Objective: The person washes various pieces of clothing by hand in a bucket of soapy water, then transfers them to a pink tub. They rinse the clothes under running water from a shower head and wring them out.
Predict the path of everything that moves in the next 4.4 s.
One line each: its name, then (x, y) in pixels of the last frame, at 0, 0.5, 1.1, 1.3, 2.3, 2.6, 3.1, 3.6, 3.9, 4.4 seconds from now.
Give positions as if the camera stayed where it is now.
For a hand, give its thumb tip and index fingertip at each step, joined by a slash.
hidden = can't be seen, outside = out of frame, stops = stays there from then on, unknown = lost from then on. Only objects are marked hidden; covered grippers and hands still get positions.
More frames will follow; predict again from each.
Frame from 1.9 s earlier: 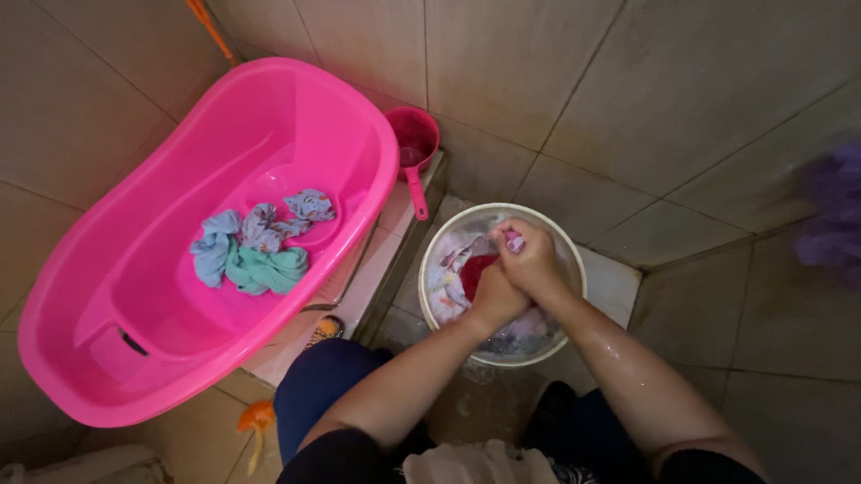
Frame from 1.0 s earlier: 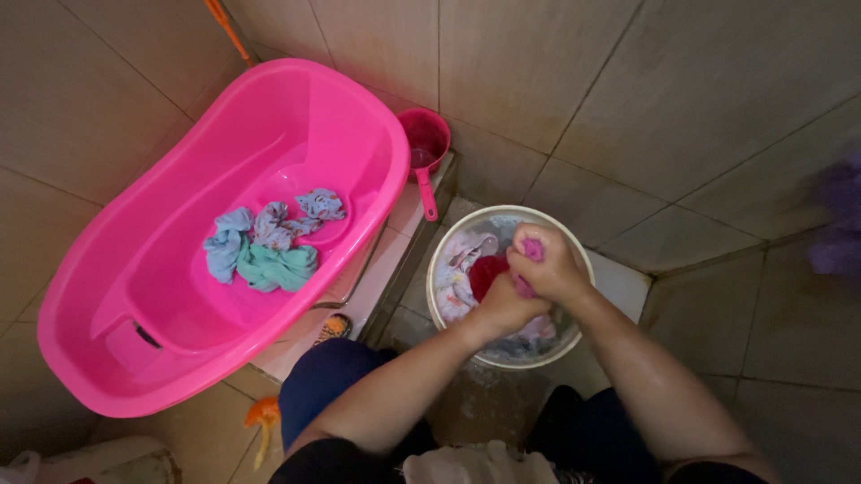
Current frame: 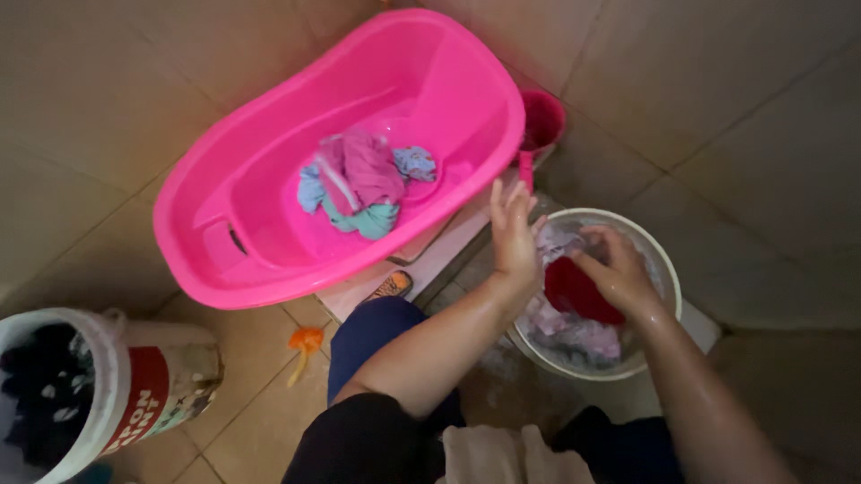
teal polka-dot garment: hidden (598, 242) (598, 242) (598, 242) (652, 252) (637, 254) (581, 271) (576, 262) (619, 244) (607, 277)
bunch of small red, beige and teal clothes: (576, 290) (577, 307) (589, 293) (594, 295) (699, 316) stops
left hand: (518, 195)/(497, 183) (528, 209)/(534, 202) (552, 229)/(559, 223) (553, 230)/(560, 224) (594, 278)/(594, 235) (597, 249)/(602, 228) (568, 286)/(571, 260) (582, 268)/(579, 241) (585, 227)/(584, 205) (588, 231)/(594, 214)
right hand: (572, 257)/(585, 230) (548, 312)/(533, 287) (585, 307)/(572, 285) (580, 279)/(582, 248) (732, 249)/(728, 239) (719, 256)/(720, 246) (553, 332)/(558, 286) (569, 269)/(577, 277) (667, 238)/(658, 244) (647, 247)/(630, 256)

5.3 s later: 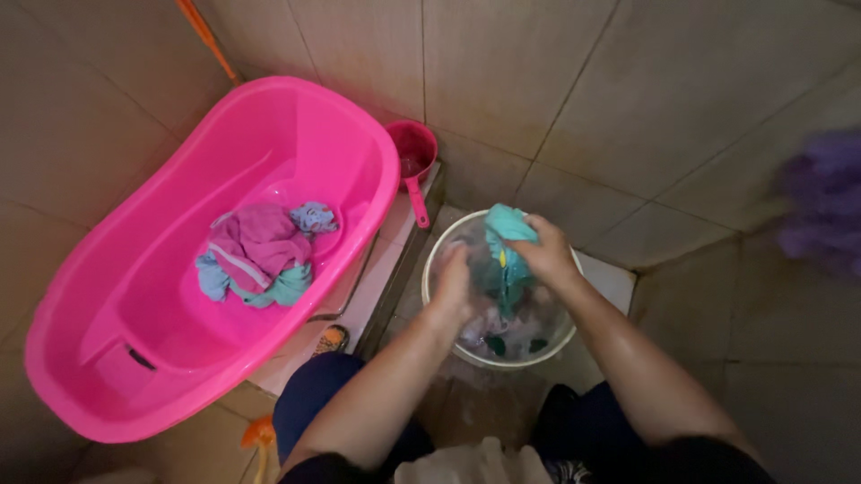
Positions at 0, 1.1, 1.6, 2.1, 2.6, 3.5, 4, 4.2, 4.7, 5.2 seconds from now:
teal polka-dot garment: (506, 245) (534, 269) (517, 259) (531, 269) (535, 286) (521, 258) (493, 276) (497, 302) (515, 250) (546, 227)
left hand: (466, 244)/(486, 242) (543, 280)/(546, 275) (532, 303)/(528, 295) (517, 284)/(554, 287) (547, 314)/(552, 298) (514, 283)/(485, 226) (490, 311)/(486, 288) (489, 316)/(481, 302) (501, 283)/(491, 233) (506, 243)/(507, 225)
right hand: (510, 241)/(516, 223) (521, 245)/(530, 239) (508, 251)/(515, 238) (567, 254)/(510, 216) (514, 269)/(535, 256) (518, 230)/(520, 227) (488, 333)/(483, 315) (498, 329)/(498, 307) (538, 242)/(521, 233) (622, 212)/(596, 200)

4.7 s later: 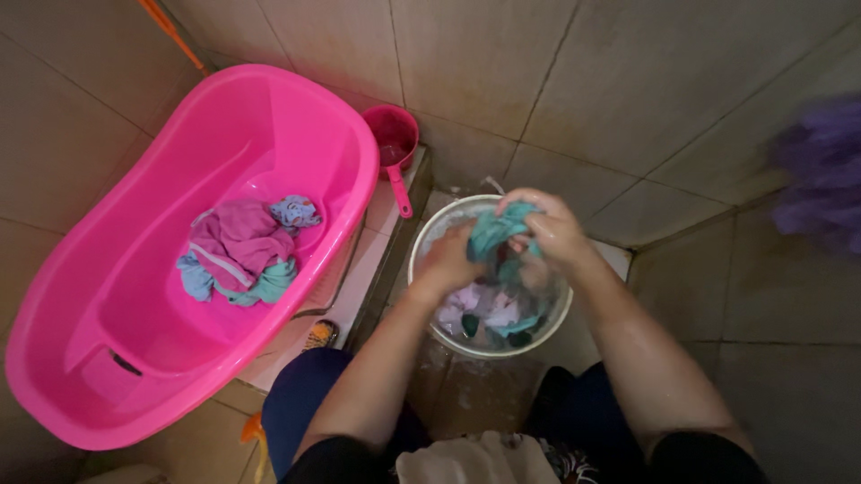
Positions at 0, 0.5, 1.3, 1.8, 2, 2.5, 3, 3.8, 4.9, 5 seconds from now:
teal polka-dot garment: (500, 233) (528, 209) (481, 286) (489, 274) (493, 243) (503, 246) (491, 289) (508, 240) (491, 236) (495, 241)
left hand: (488, 267)/(475, 216) (488, 228)/(489, 208) (467, 307)/(465, 302) (468, 270)/(468, 261) (480, 251)/(471, 218) (472, 240)/(471, 221) (483, 301)/(487, 285) (503, 229)/(510, 219) (502, 243)/(497, 212) (488, 259)/(480, 217)
right hand: (523, 224)/(504, 215) (605, 191)/(578, 179) (481, 308)/(484, 298) (492, 264)/(485, 257) (511, 239)/(497, 211) (518, 268)/(502, 211) (499, 310)/(494, 288) (510, 265)/(496, 238) (526, 224)/(525, 222) (535, 219)/(534, 217)

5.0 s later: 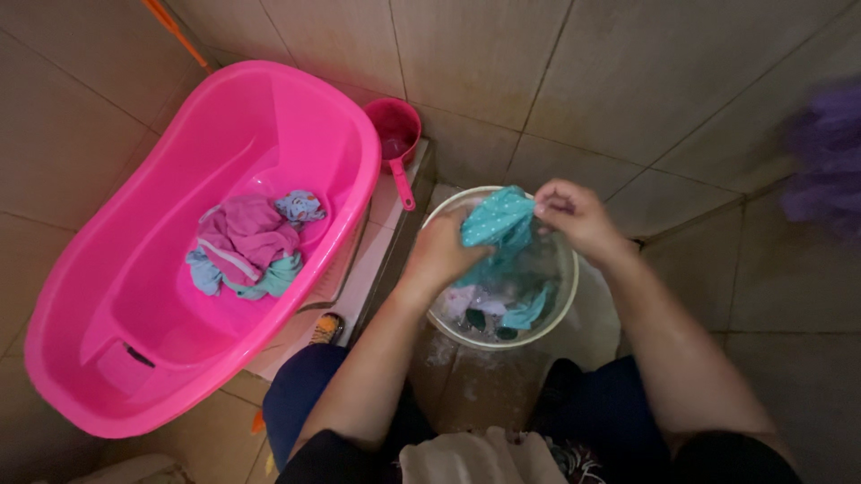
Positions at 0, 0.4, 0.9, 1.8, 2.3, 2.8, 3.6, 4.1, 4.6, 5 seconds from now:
teal polka-dot garment: (496, 231) (530, 229) (525, 244) (514, 253) (492, 272) (496, 280) (522, 221) (522, 224) (544, 222) (531, 229)
left hand: (489, 249)/(481, 208) (466, 217)/(465, 201) (496, 238)/(478, 200) (458, 223)/(439, 189) (474, 269)/(478, 259) (485, 285)/(483, 285) (430, 222)/(441, 175) (435, 206)/(434, 182) (456, 267)/(443, 203) (495, 227)/(493, 195)
right hand: (537, 209)/(536, 207) (602, 172)/(601, 167) (563, 217)/(556, 208) (558, 240)/(547, 202) (484, 266)/(490, 234) (493, 274)/(496, 280) (604, 170)/(585, 172) (656, 178)/(630, 167) (723, 152)/(705, 152) (628, 182)/(612, 187)

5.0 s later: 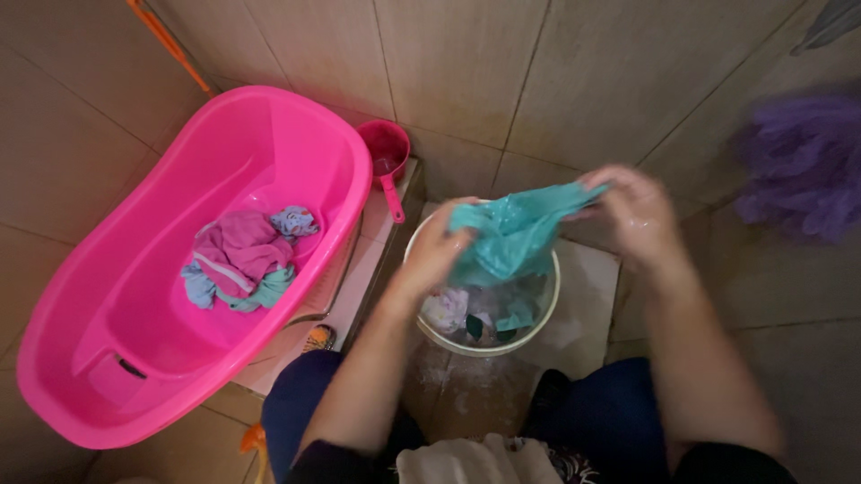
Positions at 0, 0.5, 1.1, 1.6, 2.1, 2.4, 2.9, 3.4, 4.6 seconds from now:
teal polka-dot garment: (511, 233) (482, 225) (498, 238) (481, 225) (495, 248) (517, 269) (481, 271) (474, 287) (427, 276)
left hand: (478, 230)/(476, 202) (480, 212)/(469, 198) (463, 203)/(498, 210) (471, 215)/(435, 196) (525, 247)/(506, 257) (541, 273)/(521, 273) (529, 341)/(535, 329) (513, 349)/(514, 330) (431, 292)/(434, 283)
right hand: (596, 187)/(583, 192) (490, 280)/(501, 190) (512, 253)/(507, 209) (509, 239)/(532, 207) (517, 215)/(505, 216) (498, 231)/(483, 230) (470, 287)/(465, 281) (458, 302)/(454, 301) (481, 224)/(457, 231)

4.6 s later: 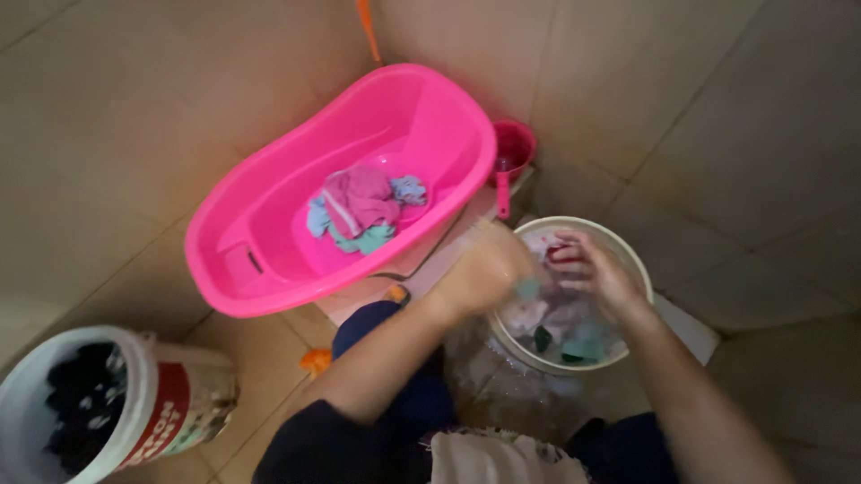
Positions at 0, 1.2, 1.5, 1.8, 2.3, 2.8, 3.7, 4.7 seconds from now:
teal polka-dot garment: (511, 273) (315, 214) stops
bunch of small red, beige and teal clothes: (557, 254) (575, 274) (594, 286) (603, 283) (581, 287) (572, 295) (568, 279) (578, 279)
left hand: (519, 279)/(525, 272) (539, 269)/(539, 223) (564, 281)/(569, 233) (573, 305)/(577, 258) (547, 329)/(540, 318) (537, 289)/(535, 291) (542, 271)/(540, 263) (565, 256)/(571, 262)
right hand: (585, 239)/(558, 239) (579, 302)/(586, 254) (628, 294)/(618, 253) (646, 283)/(635, 247) (596, 307)/(585, 285) (586, 304)/(591, 290) (599, 275)/(584, 270) (596, 263)/(575, 259)

